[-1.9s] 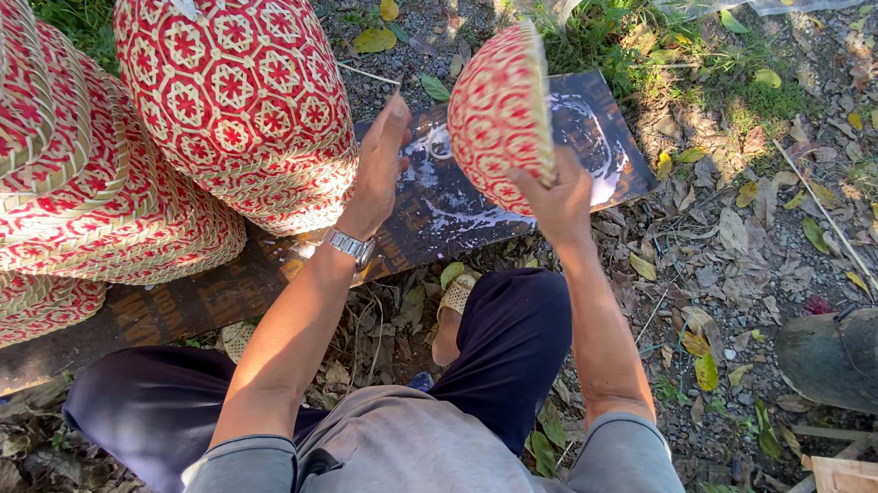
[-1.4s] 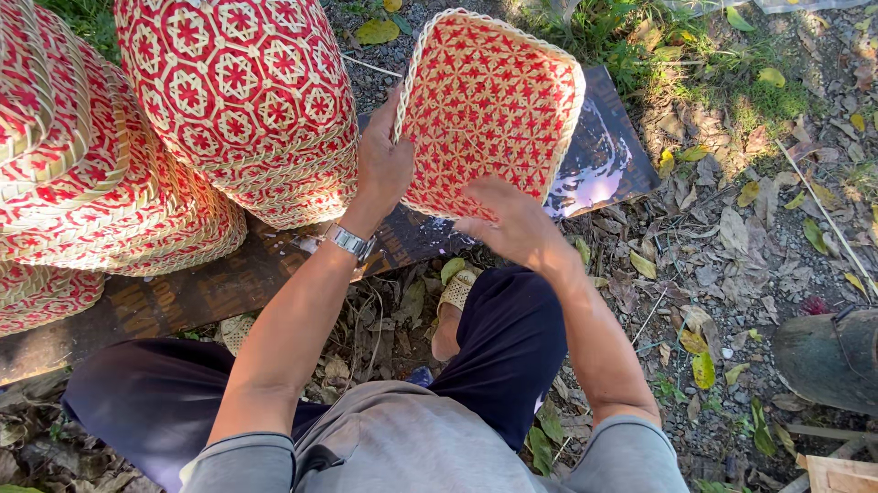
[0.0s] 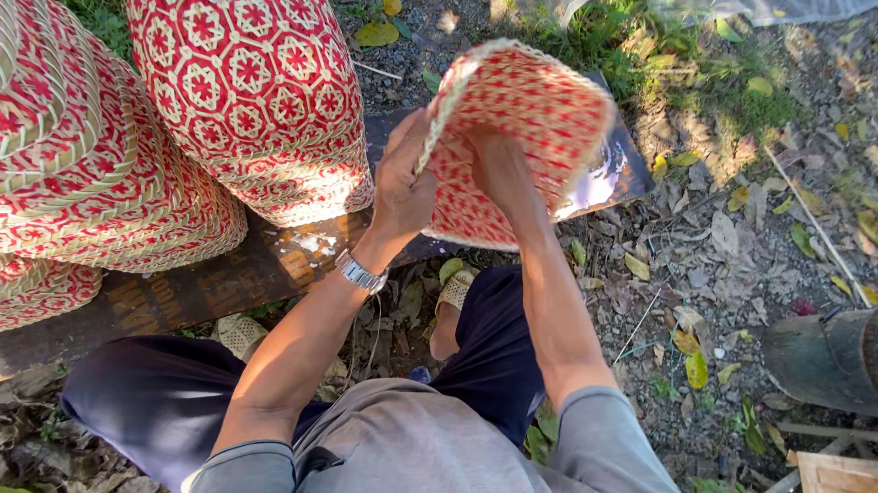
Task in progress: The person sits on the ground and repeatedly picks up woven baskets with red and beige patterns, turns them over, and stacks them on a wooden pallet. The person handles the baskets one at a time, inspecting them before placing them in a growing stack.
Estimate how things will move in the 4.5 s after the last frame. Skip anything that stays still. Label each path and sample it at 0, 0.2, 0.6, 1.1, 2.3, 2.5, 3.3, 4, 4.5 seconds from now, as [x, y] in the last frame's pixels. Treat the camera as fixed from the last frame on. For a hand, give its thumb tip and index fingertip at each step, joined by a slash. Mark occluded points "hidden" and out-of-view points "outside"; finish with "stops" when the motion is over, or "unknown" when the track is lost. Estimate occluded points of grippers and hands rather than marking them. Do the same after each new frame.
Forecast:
red and beige woven basket: [514, 144] [508, 147] [500, 142] [486, 154] [494, 146] [498, 164] [506, 110] [413, 14] [222, 29]
left hand: [415, 175]/[428, 112] [413, 177]/[424, 113] [409, 175]/[406, 116] [425, 187]/[400, 140] [423, 207]/[410, 174] [419, 204]/[395, 158] [428, 196]/[440, 164] [253, 143]/[190, 64] [235, 94]/[123, 36]
right hand: [484, 156]/[468, 136] [486, 154]/[463, 128] [473, 156]/[462, 128] [567, 115]/[577, 84] [579, 130]/[589, 102] [577, 122]/[580, 99] [589, 158]/[578, 130] outside unknown

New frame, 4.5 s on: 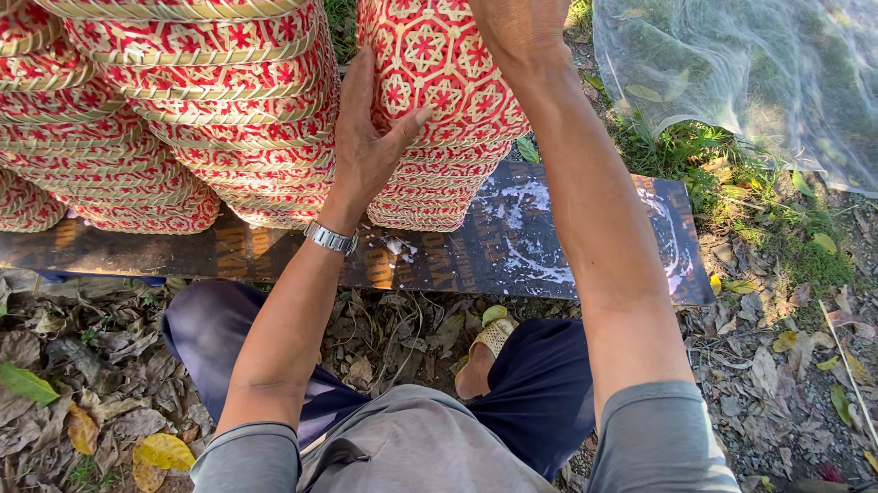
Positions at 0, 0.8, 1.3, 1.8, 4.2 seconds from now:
red and beige woven basket: [439, 66] [444, 75] [433, 76] [425, 95] hidden
left hand: [426, 116]/[366, 48] [411, 119]/[366, 47] [395, 116]/[351, 58] [384, 154]/[328, 114] [783, 468]/[791, 459]

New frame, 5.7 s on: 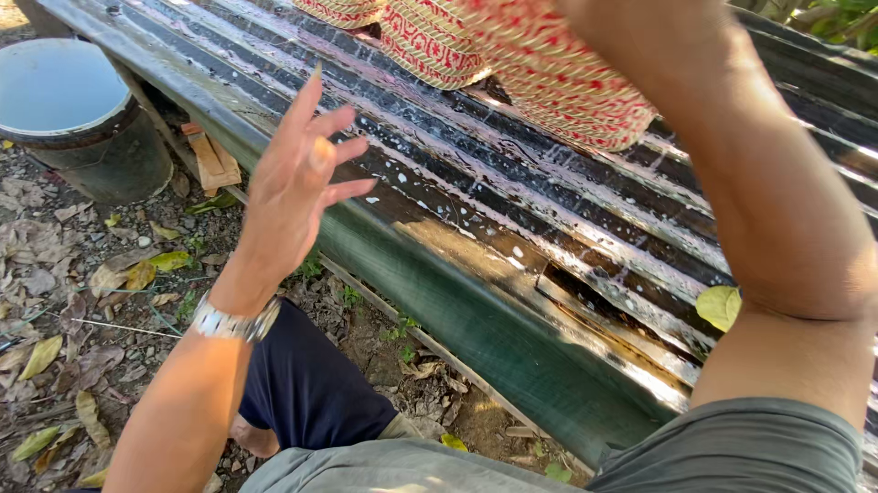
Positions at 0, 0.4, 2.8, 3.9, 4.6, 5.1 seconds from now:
stack of red and beige woven baskets: [556, 68] [535, 85] outside outside outside outside
red and beige woven basket: hidden [392, 93] outside outside outside outside
left hand: [318, 155]/[309, 86] [313, 140]/[313, 105] unknown
right hand: [565, 21]/[583, 21] [635, 39]/[651, 43] outside unknown

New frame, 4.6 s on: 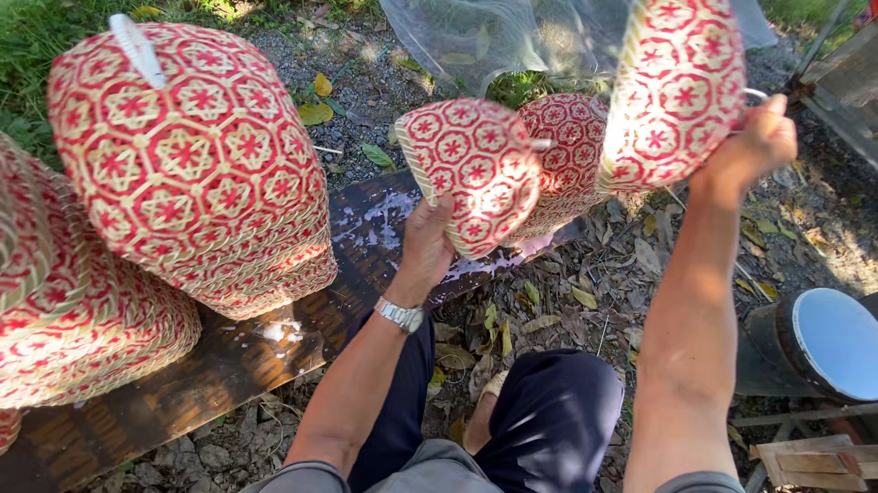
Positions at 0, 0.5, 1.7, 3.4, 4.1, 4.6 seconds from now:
red and beige woven basket: [469, 171] [429, 173] [473, 203] [443, 211] [454, 253] [437, 285]
red and beige woven basket: [672, 89] [648, 139] [605, 136] stops
left hand: [445, 201]/[459, 191] [415, 200]/[426, 180] [435, 234]/[399, 158] [133, 478]/[98, 457] [409, 330]/[359, 286] [384, 359]/[348, 307]
right hand: [778, 98]/[750, 119] [755, 92]/[745, 106] [549, 203]/[527, 193] [524, 173]/[498, 160] [432, 331]/[438, 318] [438, 304]/[418, 280]

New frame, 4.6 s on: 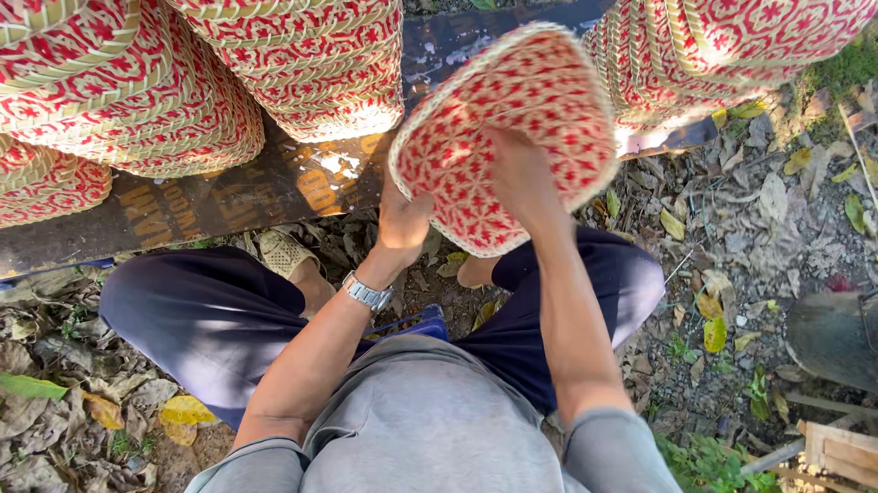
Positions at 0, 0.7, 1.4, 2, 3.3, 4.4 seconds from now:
red and beige woven basket: [505, 137] [495, 135] [482, 137] [473, 135] [526, 119] [509, 124]
left hand: [429, 197]/[408, 132] [423, 193]/[400, 130] [428, 127]/[423, 72] [412, 127]/[432, 66] [448, 107]/[466, 34] [422, 128]/[451, 127]
right hand: [498, 160]/[486, 127] [492, 150]/[477, 112] [447, 158]/[449, 118] [434, 167]/[436, 119] [499, 118]/[491, 91] [625, 162]/[618, 152]

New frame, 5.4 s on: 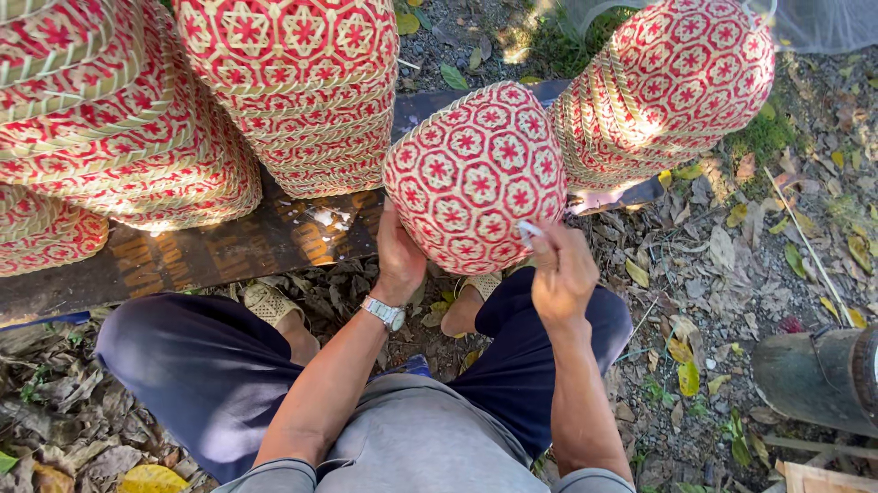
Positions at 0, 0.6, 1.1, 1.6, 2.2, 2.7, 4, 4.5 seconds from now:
red and beige woven basket: [475, 178] outside outside outside outside outside stops
red and beige woven basket: [693, 68] [693, 68] [693, 68] [693, 68] [693, 68] [693, 68] [708, 13] [526, 142]
left hand: [388, 200]/[418, 178] [362, 84]/outside [244, 25]/outside [252, 47]/outside [272, 50]/outside [264, 80]/[152, 17] [431, 245]/[431, 222] [422, 130]/[454, 114]
right hand: [537, 234]/[545, 222] outside unknown

